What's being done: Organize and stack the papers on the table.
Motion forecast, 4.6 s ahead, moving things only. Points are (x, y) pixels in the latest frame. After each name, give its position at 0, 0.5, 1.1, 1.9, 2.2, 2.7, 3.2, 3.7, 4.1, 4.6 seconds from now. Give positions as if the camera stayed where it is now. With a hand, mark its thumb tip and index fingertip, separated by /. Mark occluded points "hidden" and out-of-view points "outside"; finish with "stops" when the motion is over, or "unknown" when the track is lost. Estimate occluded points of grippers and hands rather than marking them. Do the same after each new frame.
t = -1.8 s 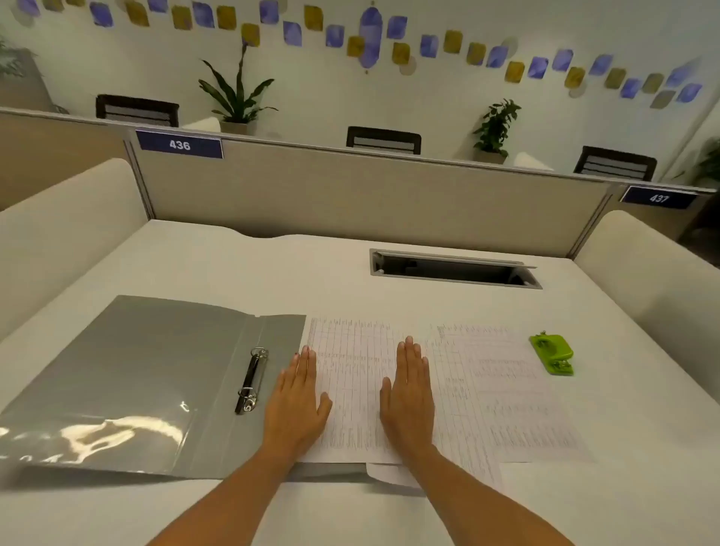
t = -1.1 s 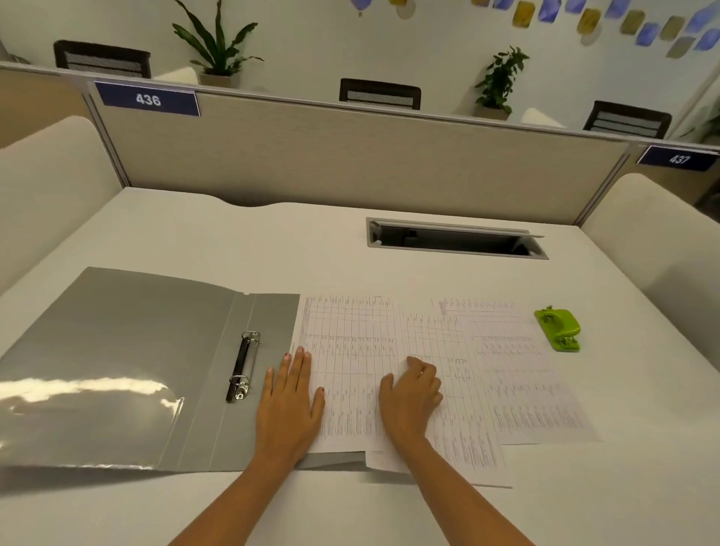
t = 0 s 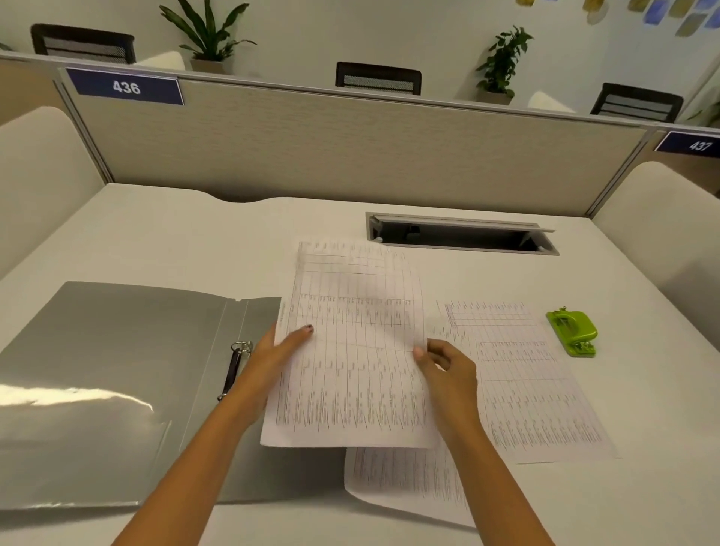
printed paper sheet: (354, 343) (328, 360) (320, 387) (324, 467) hidden hidden hidden hidden hidden hidden
printed paper sheet: (422, 459) (422, 459) (432, 410) (343, 349) (333, 391) (335, 369) (343, 376) (339, 387) (341, 446) hidden
printed paper sheet: (526, 378) (526, 378) (526, 378) (526, 378) (526, 378) (526, 378) (512, 391) (466, 342) (373, 337) (343, 384)
left hand: (310, 330)/(309, 321) (291, 362)/(283, 341) (286, 387)/(277, 360) (251, 356)/(275, 363) (285, 385)/(281, 367) (280, 368)/(276, 350) (290, 370)/(287, 352) (284, 377)/(286, 366) (271, 371)/(291, 378) (296, 381)/(292, 361)
right hand: (415, 346)/(419, 341) (469, 404)/(474, 392) (459, 436)/(492, 424) (410, 358)/(415, 346) (390, 382)/(397, 370) (526, 381)/(555, 375) (532, 415)/(585, 428) (537, 334)/(535, 324) (448, 352)/(451, 345) (416, 390)/(420, 378)

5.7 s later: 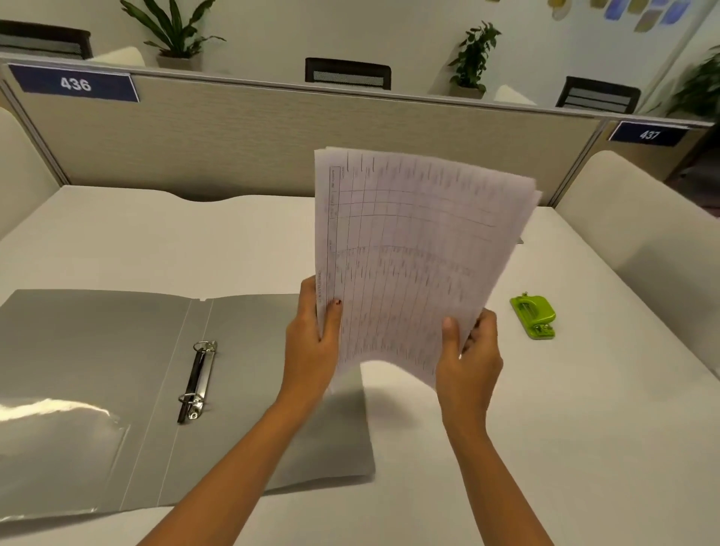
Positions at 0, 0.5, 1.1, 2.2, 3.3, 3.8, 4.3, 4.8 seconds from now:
printed paper sheet: (407, 265) (441, 302) (429, 306) (443, 306) (459, 301) (424, 289) (426, 266) (446, 281)
left hand: (338, 297)/(335, 277) (369, 303)/(373, 285) (355, 302)/(364, 287) (360, 302)/(366, 288) (379, 325)/(379, 311) (344, 288)/(359, 280) (354, 211)/(352, 187) (373, 280)/(365, 266)
right hand: (452, 317)/(459, 310) (487, 333)/(488, 320) (471, 349)/(467, 351) (505, 323)/(508, 318) (498, 355)/(505, 344) (495, 343)/(546, 319) (481, 276)/(465, 268) (493, 298)/(486, 299)

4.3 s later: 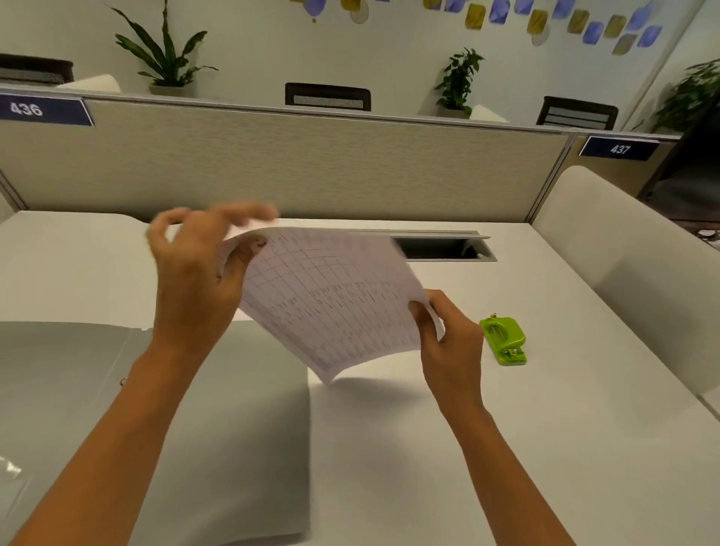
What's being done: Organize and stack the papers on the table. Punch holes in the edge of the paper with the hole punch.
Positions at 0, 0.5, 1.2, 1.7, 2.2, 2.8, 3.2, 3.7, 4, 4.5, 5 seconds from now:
printed paper sheet: (332, 295) (367, 310) (386, 325) (373, 332) (368, 364) (368, 383) (362, 384) (352, 379) (355, 379) (351, 377) (342, 380)
green hole punch: (503, 339) (503, 339) (503, 339) (503, 339) (503, 339) (503, 339) (503, 339) (503, 339) (500, 334) (463, 365) (450, 393)
left hand: (262, 233)/(261, 207) (300, 308)/(294, 293) (308, 344)/(323, 342) (302, 346)/(315, 339) (308, 362)/(315, 350) (312, 373)/(314, 358) (314, 378)/(309, 370) (305, 374)/(304, 361) (307, 373)/(306, 359) (305, 377)/(303, 361) (293, 379)/(292, 364)
right hand: (414, 303)/(408, 293) (439, 325)/(433, 326) (438, 371)/(436, 362) (425, 387)/(422, 379) (436, 395)/(433, 385) (433, 399)/(432, 384) (431, 399)/(428, 379) (490, 357)/(491, 330) (508, 342)/(521, 324) (471, 360)/(482, 356) (443, 377)/(458, 384)

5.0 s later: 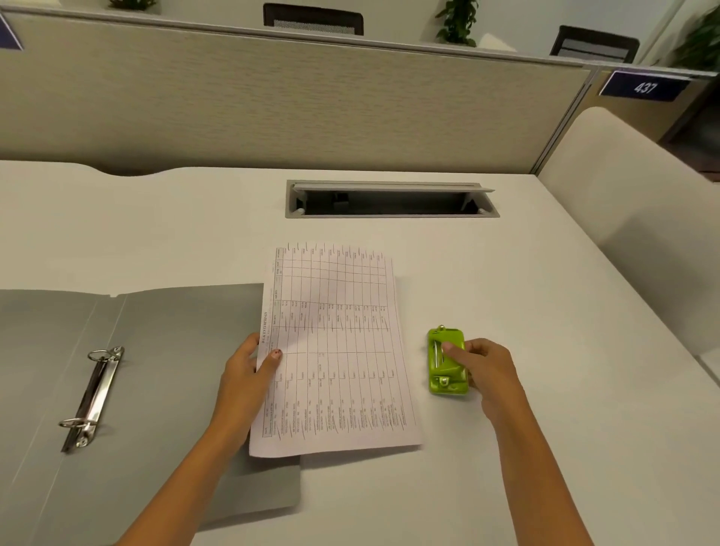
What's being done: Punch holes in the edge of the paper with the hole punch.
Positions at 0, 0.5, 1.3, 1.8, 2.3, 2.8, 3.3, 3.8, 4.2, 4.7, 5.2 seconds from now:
printed paper sheet: (333, 349) (339, 347) (354, 356) (350, 351) (346, 349) (346, 350) (343, 358) (340, 355) (349, 364) (347, 362) (350, 355)
green hole punch: (447, 360) (434, 356) (433, 356) (433, 363) (431, 363) (429, 369) (439, 370) (436, 370) (441, 353) (432, 360) (432, 370)
left hand: (280, 349)/(278, 333) (284, 349)/(285, 334) (297, 355)/(298, 336) (293, 351)/(295, 333) (290, 350)/(293, 333) (289, 355)/(292, 337) (284, 355)/(288, 332) (282, 350)/(285, 328) (289, 361)/(292, 338) (290, 363)/(294, 338) (294, 364)/(296, 339)
right hand: (440, 344)/(455, 350) (437, 342)/(443, 341) (436, 344)/(440, 342) (434, 354)/(436, 349) (434, 357)/(435, 352) (434, 368)/(435, 357) (449, 369)/(445, 357) (444, 370)/(440, 356) (448, 352)/(444, 342) (432, 359)/(433, 350) (439, 375)/(436, 360)

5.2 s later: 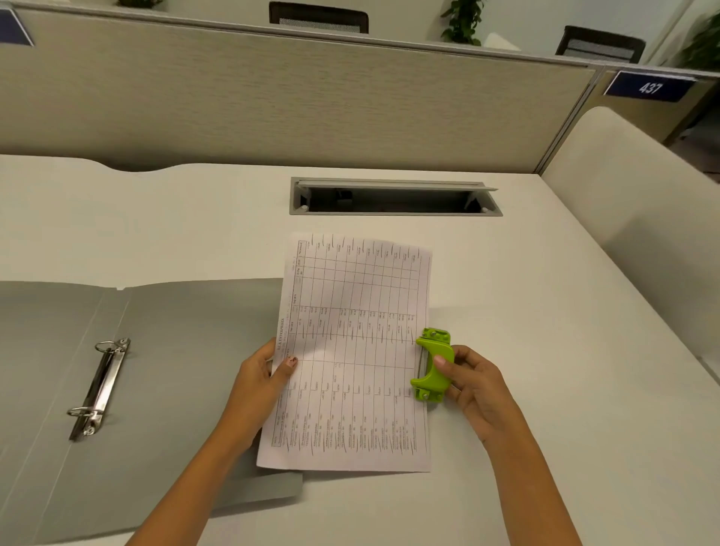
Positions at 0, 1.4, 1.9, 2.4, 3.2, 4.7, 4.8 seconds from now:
printed paper sheet: (352, 349) (352, 355) (350, 356) (357, 372) (359, 366) (374, 372) (376, 371)
green hole punch: (433, 365) (442, 357) (439, 358) (439, 364) (438, 366) (448, 363) (449, 362)
left hand: (297, 357)/(299, 333) (296, 358)/(298, 334) (294, 359)/(298, 335) (303, 365)/(306, 349) (307, 362)/(310, 341) (431, 309)/(436, 314) (430, 308)/(435, 314)
right hand: (440, 369)/(437, 355) (447, 356)/(440, 330) (440, 351)/(436, 327) (436, 349)/(434, 334) (435, 351)/(434, 335) (445, 353)/(445, 332) (445, 352)/(445, 330)

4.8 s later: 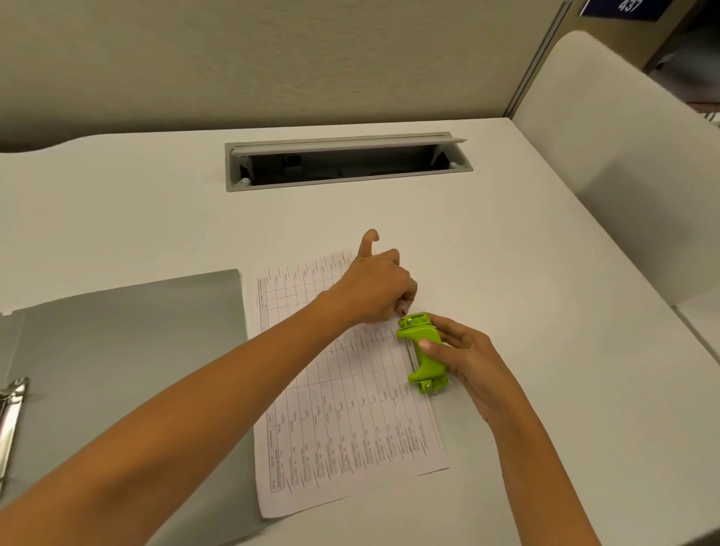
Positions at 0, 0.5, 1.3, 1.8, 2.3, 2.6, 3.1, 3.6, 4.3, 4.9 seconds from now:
green hole punch: (424, 352) (424, 350) (430, 353) (431, 351) (434, 353) (430, 353) (432, 354) (432, 356) (433, 358) (451, 351)
left hand: (399, 293)/(405, 298) (413, 286)/(422, 267) (289, 337)/(246, 321) (290, 351)/(285, 335) (288, 362)/(285, 341) (288, 362)/(284, 341) (289, 360)/(286, 342) (290, 362)/(287, 344) (291, 365)/(287, 348) (289, 365)/(288, 350)
right hand: (418, 343)/(418, 316) (419, 340)/(420, 316) (426, 340)/(425, 318) (429, 339)/(426, 320) (431, 339)/(421, 329) (425, 340)/(420, 327) (431, 345)/(422, 329) (434, 346)/(423, 336) (432, 350)/(429, 338) (457, 331)/(444, 330)

